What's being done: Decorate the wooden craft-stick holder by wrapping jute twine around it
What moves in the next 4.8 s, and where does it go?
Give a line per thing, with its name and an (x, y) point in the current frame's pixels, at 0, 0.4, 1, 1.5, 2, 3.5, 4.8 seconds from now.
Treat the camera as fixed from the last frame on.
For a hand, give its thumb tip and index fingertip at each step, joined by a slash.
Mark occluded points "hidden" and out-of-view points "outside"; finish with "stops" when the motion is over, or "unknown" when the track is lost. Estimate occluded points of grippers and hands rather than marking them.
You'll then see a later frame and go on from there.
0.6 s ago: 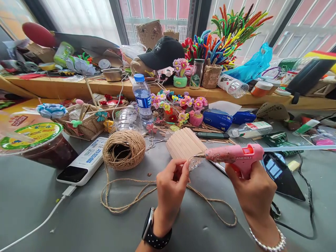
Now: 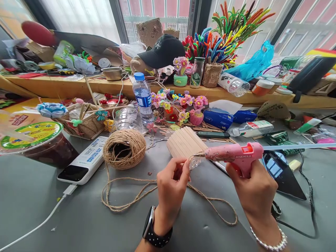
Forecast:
pink hot glue gun: (239, 155) (239, 155) (241, 154) (243, 153) (245, 152) (248, 152) (249, 152)
right hand: (230, 160)/(241, 172) (231, 161)/(241, 172) (232, 160)/(243, 170) (234, 160)/(246, 171) (237, 159)/(248, 170) (240, 159)/(250, 170) (241, 158)/(253, 172)

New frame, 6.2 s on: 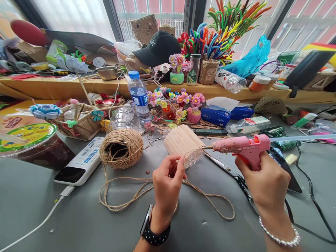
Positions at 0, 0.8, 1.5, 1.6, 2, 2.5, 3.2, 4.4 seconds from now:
loose length of jute twine: (184, 155) (184, 155) (184, 154) (185, 154) (184, 152) stops
left hand: (184, 160)/(184, 162) (184, 160)/(184, 162) (184, 159)/(185, 162) (184, 159)/(185, 161) (185, 156)/(184, 159) (183, 152)/(182, 154) stops
right hand: (241, 156)/(251, 165) (243, 157)/(255, 167) (243, 158)/(254, 167) (244, 157)/(252, 166) (244, 157)/(249, 163) (239, 153)/(243, 156) (241, 154)/(246, 160) (244, 155)/(250, 163)

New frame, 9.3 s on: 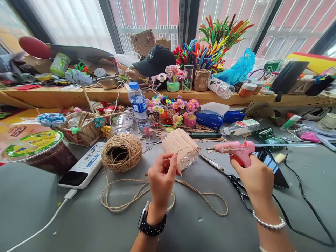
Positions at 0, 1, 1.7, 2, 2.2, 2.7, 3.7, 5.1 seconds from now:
pink hot glue gun: (238, 150) (232, 154) (227, 159) stops
loose length of jute twine: (177, 153) (158, 170) (151, 164) (149, 164) (146, 160) (151, 141) (162, 134) (178, 135)
wooden craft-stick holder: (181, 149) (181, 149) (181, 149) (177, 153) (173, 158) (171, 161) (175, 160) (175, 160)
left hand: (177, 157)/(178, 159) (151, 176)/(157, 178) (145, 170)/(150, 171) (143, 170)/(148, 171) (139, 163)/(146, 164) (151, 131)/(156, 133) (159, 127)/(164, 133) (163, 135)/(165, 148)
right hand: (232, 158)/(241, 165) (225, 154)/(231, 155) (203, 156)/(202, 145) (193, 158)/(194, 147) (187, 162)/(190, 149) (180, 168)/(181, 147) (199, 144)/(190, 144) (207, 156)/(196, 159)

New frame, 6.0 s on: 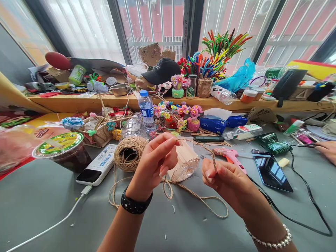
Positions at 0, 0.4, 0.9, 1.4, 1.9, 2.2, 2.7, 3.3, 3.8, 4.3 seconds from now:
loose length of jute twine: (188, 141) (188, 141) (188, 142) (184, 155) (182, 167) (181, 171) (187, 167) (185, 160) (183, 159) (182, 158)
left hand: (176, 139)/(177, 151) (175, 140)/(176, 153) (174, 141)/(176, 154) (170, 150)/(169, 160) (170, 171)/(171, 173) (169, 177)/(174, 176) (177, 168)/(180, 169) (178, 158)/(175, 162) (176, 157)/(172, 163) (173, 155)/(170, 161)
right hand: (217, 166)/(209, 182) (218, 163)/(212, 180) (219, 163)/(214, 178) (216, 166)/(215, 177) (213, 165)/(210, 165) (213, 161)/(210, 161) (211, 167)/(204, 167) (205, 172)/(202, 172) (204, 171)/(198, 169) (200, 174)/(195, 174)

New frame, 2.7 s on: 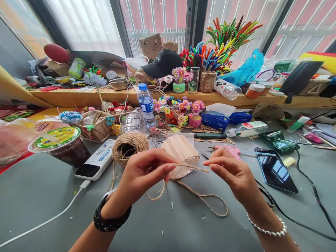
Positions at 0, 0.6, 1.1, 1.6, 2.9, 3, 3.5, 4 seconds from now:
loose length of jute twine: (185, 165) (183, 158) (182, 157) (180, 155) (179, 154) (179, 154) (179, 158) (182, 163)
left hand: (174, 166)/(177, 167) (175, 156)/(173, 160) (173, 155)/(169, 161) (170, 153)/(167, 159) (166, 151)/(167, 156) (167, 151)/(168, 156) (166, 157)/(167, 159) (172, 170)/(174, 169)
right hand: (211, 166)/(204, 166) (204, 171)/(201, 171) (204, 170)/(197, 167) (199, 172)/(193, 172) (199, 176)/(196, 179) (199, 177)/(197, 180) (206, 167)/(202, 169) (209, 159)/(204, 158)

